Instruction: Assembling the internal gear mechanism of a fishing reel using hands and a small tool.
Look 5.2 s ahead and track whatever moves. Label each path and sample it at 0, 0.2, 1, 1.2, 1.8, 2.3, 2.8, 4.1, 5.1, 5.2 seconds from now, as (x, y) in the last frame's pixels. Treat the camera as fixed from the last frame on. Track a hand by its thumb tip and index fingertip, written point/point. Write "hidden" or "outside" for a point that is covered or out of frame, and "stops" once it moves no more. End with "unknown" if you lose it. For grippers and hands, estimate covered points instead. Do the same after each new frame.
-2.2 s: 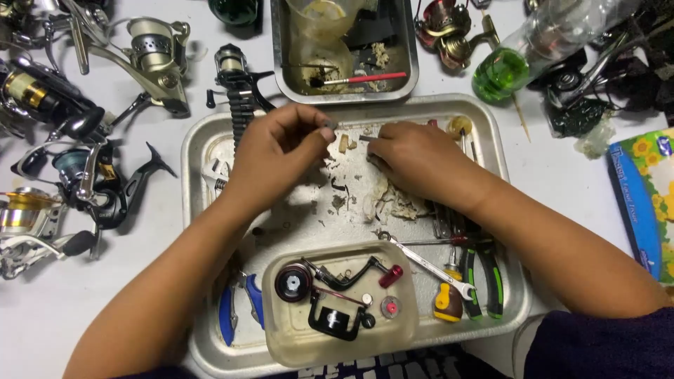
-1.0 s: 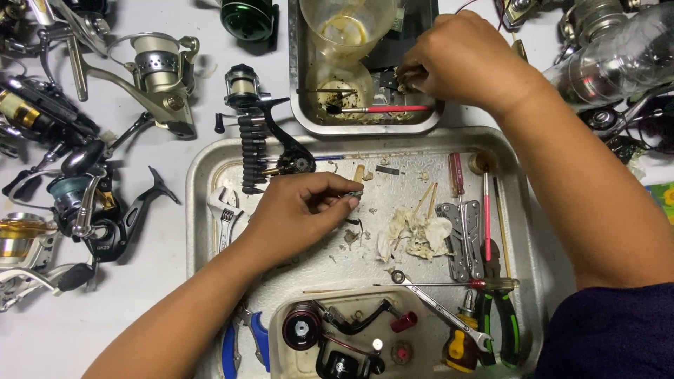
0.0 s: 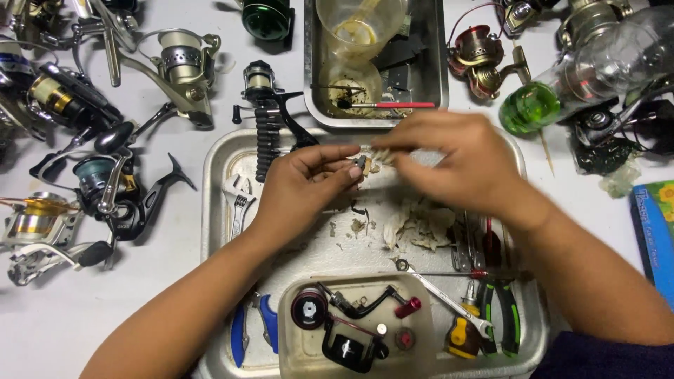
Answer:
small grey metal gear: (360, 163) (360, 177) (367, 182) (362, 181) (369, 178) (366, 165) (371, 170) stops
small soiled tissue scrap: (381, 157) (365, 180) (369, 179) (365, 185) (372, 180) (372, 173) (373, 177) hidden (378, 180) (378, 181)
left hand: (359, 172)/(359, 149) (358, 181)/(361, 147) (362, 185)/(365, 142) (356, 182)/(359, 139) (364, 183)/(366, 143) (365, 171)/(366, 149) (364, 176)/(368, 160) (370, 178)/(374, 164) (372, 181)/(373, 167) (375, 182)/(374, 168)
right hand: (397, 149)/(374, 142) (375, 179)/(358, 160) (367, 180)/(360, 169) (367, 184)/(358, 176) (372, 188)/(369, 179) (372, 178)/(371, 171) (378, 181)/(378, 173) (380, 173)/(376, 169) (380, 176)/(382, 173) (383, 177)/(380, 174)

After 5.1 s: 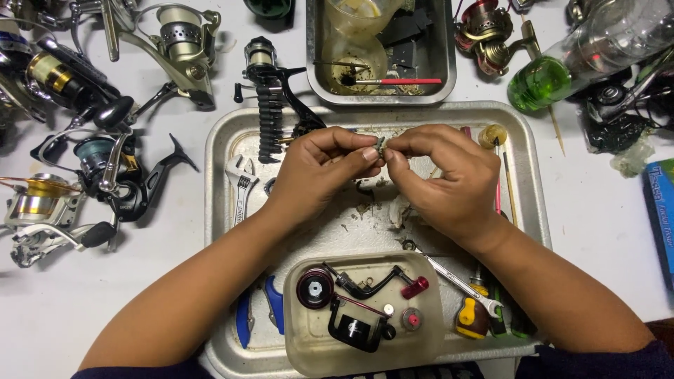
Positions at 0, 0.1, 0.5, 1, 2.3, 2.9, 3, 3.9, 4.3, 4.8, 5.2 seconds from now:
small grey metal gear: (380, 146) (380, 146) (380, 152) (377, 145) (373, 147) (368, 159) (370, 158) (375, 150) (390, 164) (378, 146) (385, 143)
left hand: (377, 155)/(378, 142) (381, 156)/(379, 142) (381, 160)/(376, 147) (375, 157)/(374, 144) (371, 155)/(370, 144) (369, 157)/(366, 146) (371, 160)/(370, 143) (371, 156)/(374, 139) (384, 166)/(386, 148) (369, 148)/(368, 138) (384, 163)/(385, 123)
right hand: (386, 149)/(388, 144) (388, 149)/(386, 145) (390, 151)/(387, 148) (383, 152)/(378, 153) (374, 159)/(375, 158) (377, 165)/(377, 161) (378, 166)/(376, 162) (382, 150)/(383, 149) (384, 145)/(374, 141) (375, 154)/(369, 129) (392, 136)/(386, 123)

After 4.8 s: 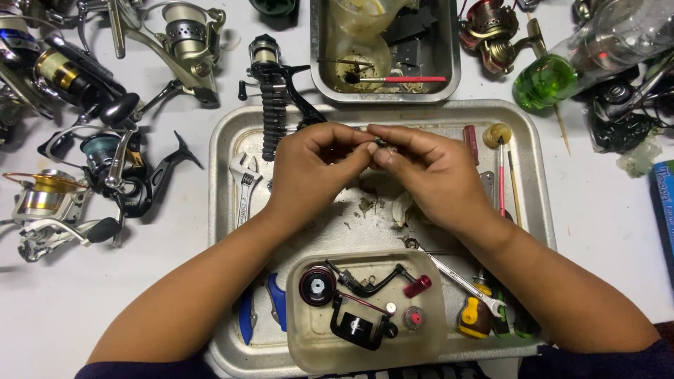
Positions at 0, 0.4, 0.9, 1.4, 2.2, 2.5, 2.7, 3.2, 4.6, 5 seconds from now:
small grey metal gear: (380, 144) (387, 142) (381, 150) (378, 146) (387, 157) (382, 167) hidden hidden hidden (377, 158)
small soiled tissue scrap: hidden (388, 144) (381, 150) (377, 147) (387, 158) (383, 167) hidden hidden hidden hidden
left hand: (371, 147)/(369, 136) (386, 161)/(387, 121) (374, 156)/(375, 146) (371, 154)/(378, 144) (371, 157)/(387, 148) (374, 164)/(372, 168) (384, 162)/(390, 151) (380, 172)/(371, 182) (385, 162)/(394, 139) (374, 153)/(381, 143)
right hand: (377, 153)/(371, 128) (394, 135)/(388, 121) (391, 146)/(384, 134) (388, 148)/(381, 143) (391, 153)/(385, 146) (387, 164)/(377, 156) (387, 165)/(379, 164) (389, 165)/(378, 167) (397, 146)/(389, 143) (384, 163)/(374, 153)

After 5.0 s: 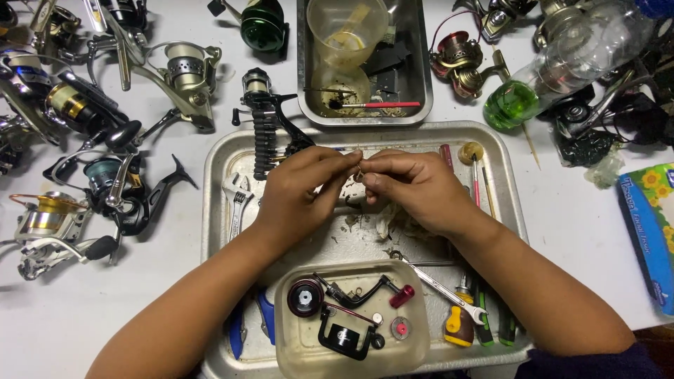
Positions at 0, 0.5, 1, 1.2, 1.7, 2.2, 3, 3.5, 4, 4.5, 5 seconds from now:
small grey metal gear: (358, 174) hidden hidden hidden hidden hidden (383, 163) (367, 170) (385, 157) (367, 175) (352, 168)
small soiled tissue scrap: hidden hidden hidden hidden hidden hidden (381, 163) (370, 174) (385, 158) (385, 178) (385, 199)
left hand: (354, 169)/(359, 160) (365, 180)/(370, 168) (370, 185)/(372, 181) (358, 170)/(360, 162) (341, 148)/(340, 135) (362, 175)/(368, 166) (358, 186)/(368, 174) (357, 180)/(360, 170) (363, 201)/(386, 185) (366, 180)/(369, 160) (353, 173)/(348, 163)
right hand: (364, 179)/(356, 170) (367, 179)/(352, 155) (359, 202)/(344, 174) (357, 210)/(348, 205) (354, 195)/(344, 159) (378, 174)/(370, 133) (391, 157)/(374, 124) (372, 173)/(364, 137) (389, 151)/(384, 132) (371, 162)/(373, 145) (411, 190)/(389, 132)

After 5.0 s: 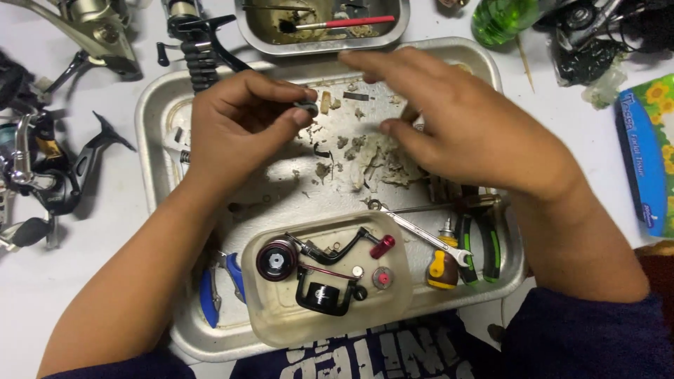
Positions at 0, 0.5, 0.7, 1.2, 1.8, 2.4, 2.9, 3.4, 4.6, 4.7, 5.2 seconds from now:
small grey metal gear: (306, 108) (306, 103) (310, 105) (312, 109) (302, 98) (300, 91) (299, 90) (300, 95) (318, 113) stops
thin wooden stick: hidden (399, 122) (399, 122) (389, 134) (396, 126) (409, 118) (370, 81) (377, 87) (383, 121) (383, 124) (390, 133)
large crumpled stained tissue: (385, 163) (385, 163) (385, 163) (405, 142) (334, 181) stops
left hand: (308, 115)/(301, 101) (301, 108)/(305, 94) (303, 112)/(309, 96) (305, 119)/(311, 101) (298, 105)/(306, 92) (294, 98)/(303, 83) (296, 101)/(305, 83) (293, 100)/(307, 85) (311, 117)/(321, 108) (311, 121)/(321, 115) (309, 121)/(324, 114)
right hand: (382, 129)/(347, 54) (399, 144)/(394, 132) (406, 163)/(406, 137) (417, 120)/(409, 111) (419, 118)/(414, 109) (426, 121)/(427, 117) (393, 89)/(374, 77) (368, 154)/(354, 65) (349, 123)/(347, 111) (345, 118)/(345, 114) (365, 138)/(356, 127)

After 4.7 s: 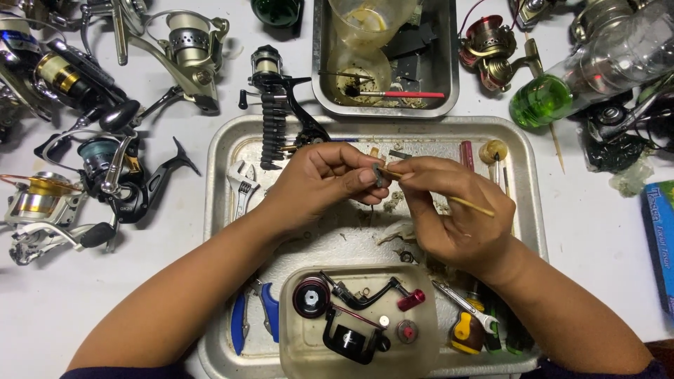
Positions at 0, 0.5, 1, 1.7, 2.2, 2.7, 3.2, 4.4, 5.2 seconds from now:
small grey metal gear: (378, 174) (377, 176) (382, 177) (377, 171) (371, 172) (375, 176) (373, 173) (374, 168) (368, 160)
thin wooden stick: (439, 194) (442, 201) (433, 200) (444, 181) (440, 197) (442, 201) (434, 194) (438, 168) (494, 131)
left hand: (371, 179)/(378, 173) (370, 179)/(382, 174) (377, 181)/(382, 176) (370, 171)/(379, 170) (363, 176)/(373, 173) (367, 180)/(379, 173) (367, 178)/(377, 169) (367, 176)/(377, 166) (365, 163)/(367, 156)
right hand: (406, 183)/(410, 182) (419, 201)/(415, 192) (405, 191)/(404, 188) (408, 179)/(413, 173) (399, 192)/(405, 192) (402, 194)/(406, 192) (408, 201)/(406, 194) (415, 180)/(418, 172) (465, 146)/(471, 140)

